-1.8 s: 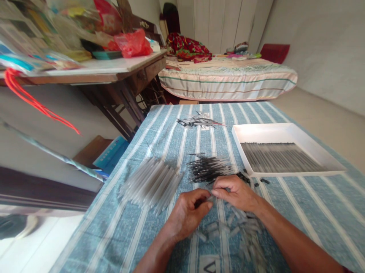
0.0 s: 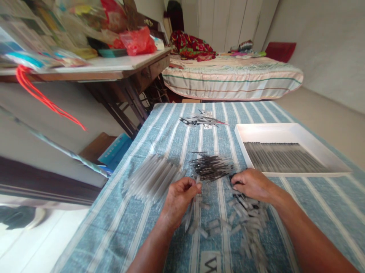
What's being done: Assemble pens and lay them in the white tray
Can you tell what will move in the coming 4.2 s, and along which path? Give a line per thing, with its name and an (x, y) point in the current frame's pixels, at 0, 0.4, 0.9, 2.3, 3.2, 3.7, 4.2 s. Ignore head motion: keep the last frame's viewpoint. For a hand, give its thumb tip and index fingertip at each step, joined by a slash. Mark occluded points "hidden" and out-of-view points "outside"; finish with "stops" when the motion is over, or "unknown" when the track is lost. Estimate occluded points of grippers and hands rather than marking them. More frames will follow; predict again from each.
translucent grey pen barrel: (193, 199) (195, 200) (196, 201) (196, 186) (195, 185) (197, 187) (199, 187)
small black pen cap: hidden hidden (228, 186) (223, 197) (222, 195) (221, 196) hidden
left hand: (202, 183)/(198, 192) (204, 186)/(199, 194) (201, 183)/(196, 190) (192, 177)/(189, 176) (190, 177)/(188, 176) (191, 178)/(189, 178) (193, 178)/(193, 179)
right hand: (236, 187)/(235, 189) (239, 189)/(235, 190) (231, 187)/(228, 190) (220, 201)/(223, 207) (216, 198)/(219, 202) (216, 198)/(219, 202) (214, 194)/(216, 200)

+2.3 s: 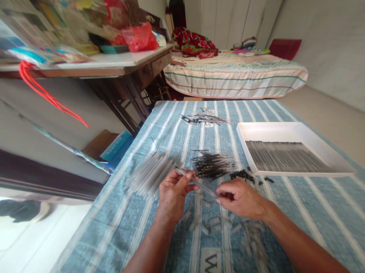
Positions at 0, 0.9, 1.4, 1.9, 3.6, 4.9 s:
translucent grey pen barrel: (197, 184) (196, 182) (198, 184) (200, 185) (282, 156) hidden
left hand: (193, 175)/(190, 174) (191, 174)/(189, 173) (192, 175)/(191, 175) (194, 175)/(194, 177) (210, 179)/(205, 177) (182, 178)/(182, 180)
right hand: (221, 199)/(224, 205) (217, 195)/(220, 200) (217, 196)/(219, 200) (215, 192)/(216, 198) (274, 154)/(275, 160) (241, 162)/(241, 166)

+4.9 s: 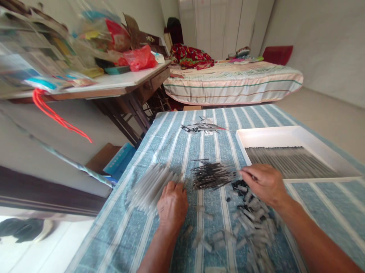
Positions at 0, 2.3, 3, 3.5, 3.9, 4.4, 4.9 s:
translucent grey pen barrel: hidden (191, 190) (195, 195) (197, 197) (198, 200) (200, 201) (192, 199)
black pen refill: hidden hidden (218, 187) (214, 190) (214, 191) (210, 194) hidden
left hand: (183, 190)/(184, 191) (198, 188)/(199, 180) (204, 193)/(206, 187) (207, 197)/(210, 191) (209, 199)/(212, 192) (211, 200)/(217, 200) (195, 191)/(195, 181)
right hand: (242, 171)/(242, 175) (233, 195)/(237, 200) (224, 193)/(224, 195) (224, 188)/(222, 190) (223, 188)/(221, 192) (215, 195)/(213, 196) (227, 191)/(228, 196)

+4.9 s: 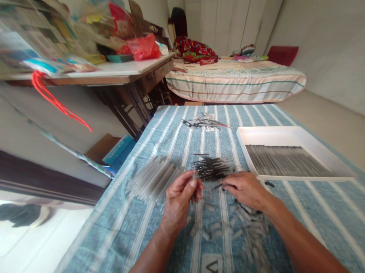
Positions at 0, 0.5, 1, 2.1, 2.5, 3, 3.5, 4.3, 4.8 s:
translucent grey pen barrel: (192, 190) (197, 188) (205, 193) (204, 194) (208, 195) stops
left hand: (196, 182)/(196, 173) (204, 188)/(207, 180) (213, 196)/(217, 188) (214, 195)/(219, 194) (214, 198)/(219, 199) (213, 199)/(219, 201) (213, 199)/(218, 201) (214, 201)/(220, 204) (213, 199)/(217, 202)
right hand: (225, 185)/(226, 189) (221, 186)/(218, 189) (219, 185)/(216, 185) (217, 188)/(213, 189) (216, 192)/(215, 196) (216, 192)/(219, 197) (215, 191)/(221, 199) (216, 192)/(221, 199) (217, 192)/(223, 201)

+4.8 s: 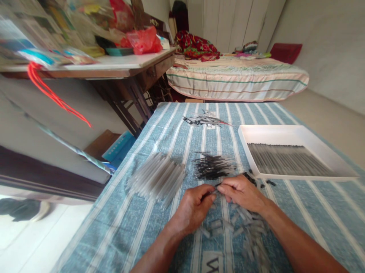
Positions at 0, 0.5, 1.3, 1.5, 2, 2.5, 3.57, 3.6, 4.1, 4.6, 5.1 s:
translucent grey pen barrel: (211, 192) (210, 191) (194, 194) (190, 190) (194, 186) (194, 185) (192, 182) (192, 182) (195, 185) stops
small black pen cap: hidden hidden hidden hidden hidden (233, 181) (228, 189) (226, 190) (222, 198) (222, 196) hidden
left hand: (214, 196)/(219, 200) (214, 196)/(217, 195) (206, 187)/(203, 191) (202, 181)/(197, 190) (197, 175)/(193, 181) (198, 176)/(193, 179) (193, 174)/(189, 172) (193, 174)/(189, 171) (191, 174)/(187, 173) (192, 175)/(187, 174) (195, 175)/(191, 177)
right hand: (218, 190)/(225, 199) (218, 185)/(225, 197) (233, 168)/(238, 179) (236, 170)/(238, 175) (235, 180)/(234, 184) (235, 183)/(233, 182) (228, 191)/(229, 195) (227, 192)/(228, 196) (217, 201)/(214, 204) (214, 197)/(212, 202) (212, 196)/(211, 203)

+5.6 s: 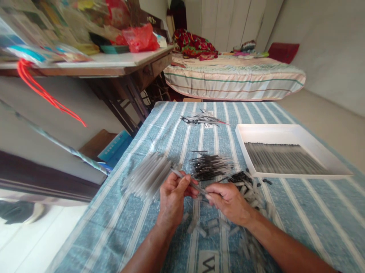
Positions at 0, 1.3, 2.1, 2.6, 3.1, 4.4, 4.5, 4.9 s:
translucent grey pen barrel: (193, 184) (273, 150) (278, 159) hidden hidden hidden hidden hidden
translucent grey pen barrel: hidden hidden hidden hidden (165, 177) (187, 182) (192, 184) (193, 188)
black pen refill: (221, 179) (221, 179) (221, 179) (221, 179) (219, 182) (217, 179) (218, 175) (216, 173)
left hand: (192, 176)/(187, 177) (200, 177)/(198, 175) (200, 179)/(199, 177) (185, 172)/(184, 173) (173, 174)/(174, 173) (191, 181)/(191, 182) (196, 185)/(197, 183) (202, 189)/(206, 188)
right hand: (208, 196)/(209, 204) (276, 153)/(276, 159) (274, 156)/(275, 161) (276, 151)/(277, 155) (223, 180)/(223, 186) (222, 179)/(217, 183) (224, 176)/(219, 179) (226, 172)/(221, 174)

